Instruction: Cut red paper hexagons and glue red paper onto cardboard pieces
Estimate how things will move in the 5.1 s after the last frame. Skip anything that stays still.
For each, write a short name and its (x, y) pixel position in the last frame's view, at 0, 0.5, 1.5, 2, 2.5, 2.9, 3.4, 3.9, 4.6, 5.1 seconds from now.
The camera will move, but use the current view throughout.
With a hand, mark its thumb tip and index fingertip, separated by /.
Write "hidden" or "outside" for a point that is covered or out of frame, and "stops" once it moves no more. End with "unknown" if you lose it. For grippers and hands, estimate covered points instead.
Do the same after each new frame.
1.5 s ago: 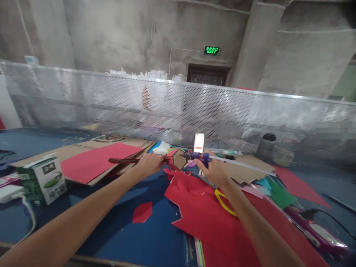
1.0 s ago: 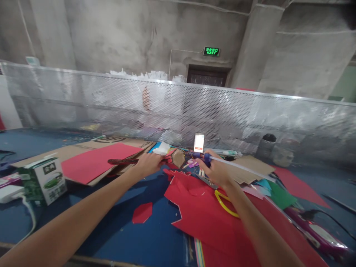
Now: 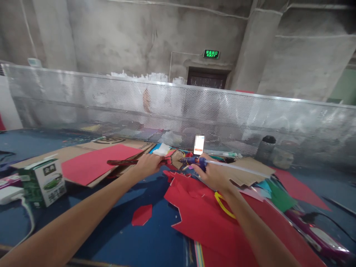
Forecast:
red cardboard hammer with hexagonal head: (175, 159) (173, 158) (170, 153) (167, 152) (166, 153) (164, 156) (165, 153) (175, 155) (182, 164) (183, 171)
blue hot glue gun: (198, 162) (205, 159) (210, 159) (217, 153) (219, 165) (218, 167) (216, 169) stops
left hand: (163, 162)/(162, 161) (161, 161)/(161, 159) (160, 159)/(158, 157) (159, 158)/(158, 154) (161, 161)/(160, 154) (159, 160)/(158, 156) (159, 157)/(160, 153) (164, 159)/(166, 156) (172, 166)/(174, 162) (172, 171)/(177, 168)
right hand: (193, 164)/(198, 164) (200, 160)/(205, 163) (210, 152)/(204, 164) (210, 158)/(212, 158) (216, 168)/(219, 170) (215, 172)/(221, 175) (213, 176)/(219, 173) (203, 162)/(204, 167) (188, 166)/(191, 164) (188, 163)/(190, 158)

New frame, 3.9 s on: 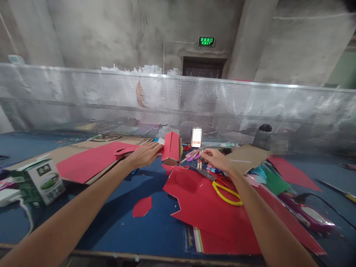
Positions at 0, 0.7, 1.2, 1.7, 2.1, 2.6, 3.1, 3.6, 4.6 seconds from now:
red cardboard hammer with hexagonal head: (171, 148) (178, 157) (180, 164) (183, 166) (188, 161) (190, 168) (193, 168) (193, 169) (191, 171)
large brown cardboard sheet: hidden hidden hidden hidden (133, 144) (134, 145) (134, 147) (151, 157) (151, 161)
left hand: (161, 153)/(163, 151) (169, 159)/(171, 156) (170, 164)/(174, 161) (168, 160)/(175, 154) (144, 159)/(143, 155) unknown
right hand: (200, 154)/(202, 159) (185, 158)/(187, 156) (185, 155)/(187, 150) (188, 153)/(188, 154) (195, 149)/(194, 150) (194, 152)/(192, 158) (194, 155)/(197, 159) (194, 155)/(196, 155) (191, 157)/(193, 159)

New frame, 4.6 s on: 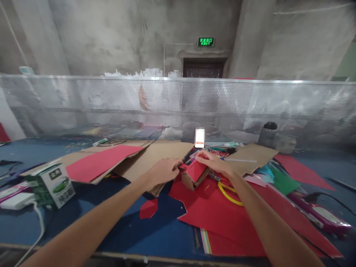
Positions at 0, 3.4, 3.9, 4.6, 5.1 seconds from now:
red cardboard hammer with hexagonal head: (196, 171) (249, 162) (249, 158) stops
large brown cardboard sheet: (156, 162) (165, 161) (169, 147) (174, 131) (155, 139)
left hand: (175, 169)/(181, 166) (149, 148)/(148, 151) (148, 141)/(147, 141) (184, 158)/(190, 160) (178, 154)/(181, 155)
right hand: (195, 158)/(197, 159) (250, 145)/(253, 147) (206, 147)/(204, 153) (199, 148)/(196, 145) (205, 160)/(206, 161)

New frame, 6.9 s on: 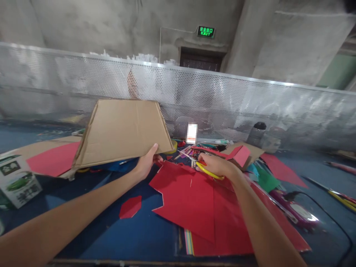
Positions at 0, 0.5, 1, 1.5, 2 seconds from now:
large brown cardboard sheet: (125, 132) (117, 133) (113, 135) stops
yellow-handled scissors: (200, 165) (188, 161) (189, 161) (184, 162) (180, 160)
left hand: (160, 145)/(160, 150) (155, 141)/(155, 146) stops
right hand: (198, 168)/(199, 164) (176, 160)/(184, 163) (179, 158)/(184, 167) (176, 160)/(182, 169) (174, 161)/(180, 168)

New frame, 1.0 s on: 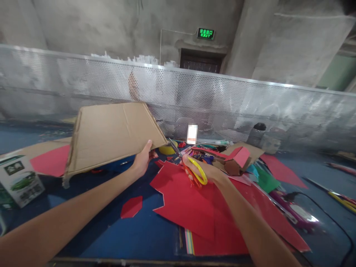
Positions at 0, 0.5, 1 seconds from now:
yellow-handled scissors: (189, 162) (184, 162) (181, 160)

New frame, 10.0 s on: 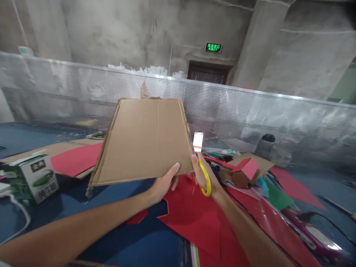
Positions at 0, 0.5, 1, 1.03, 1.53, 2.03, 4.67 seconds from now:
large brown cardboard sheet: (147, 140) (149, 142) (153, 144) (153, 144) (155, 145) (154, 145) (161, 165)
left hand: (176, 163)/(171, 184) (179, 165)/(172, 186) (180, 168)/(174, 187) (181, 168)/(174, 188) (183, 170)/(175, 191) (184, 172)/(174, 194) (193, 232)/(203, 239)

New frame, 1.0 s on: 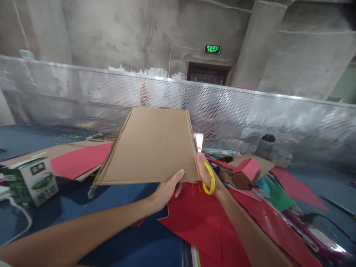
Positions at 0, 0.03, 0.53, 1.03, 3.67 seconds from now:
large brown cardboard sheet: (153, 145) (153, 146) (155, 146) (154, 146) (161, 166)
left hand: (180, 169)/(174, 189) (181, 170)/(174, 190) (183, 171)/(175, 193) (184, 173)/(174, 196) (193, 235)/(204, 242)
right hand: (198, 153)/(189, 154) (198, 153)/(190, 154) (198, 152)/(190, 154) (199, 152)/(194, 157) (190, 159)/(186, 163)

